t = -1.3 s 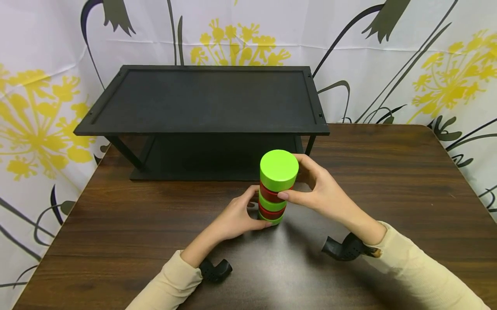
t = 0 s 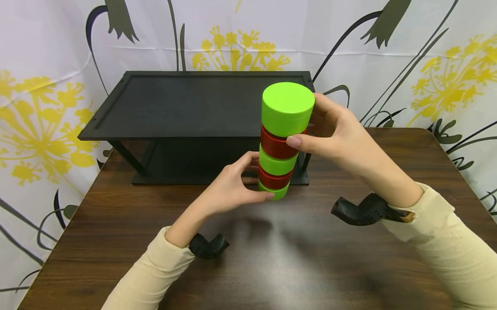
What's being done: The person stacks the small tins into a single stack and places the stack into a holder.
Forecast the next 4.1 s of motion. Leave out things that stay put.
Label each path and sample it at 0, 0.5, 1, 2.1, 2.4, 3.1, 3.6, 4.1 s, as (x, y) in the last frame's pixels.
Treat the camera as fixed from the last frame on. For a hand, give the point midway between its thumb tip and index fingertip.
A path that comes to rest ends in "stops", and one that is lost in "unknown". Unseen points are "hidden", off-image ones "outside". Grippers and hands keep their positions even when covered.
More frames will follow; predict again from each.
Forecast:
stack of green and red tins: (280, 145) (286, 113) (286, 84) (275, 61) (272, 59) stops
left hand: (262, 177) (264, 155) (265, 132) (257, 105) (255, 104) stops
right hand: (273, 122) (280, 85) (281, 53) (269, 32) (267, 34) (263, 34) stops

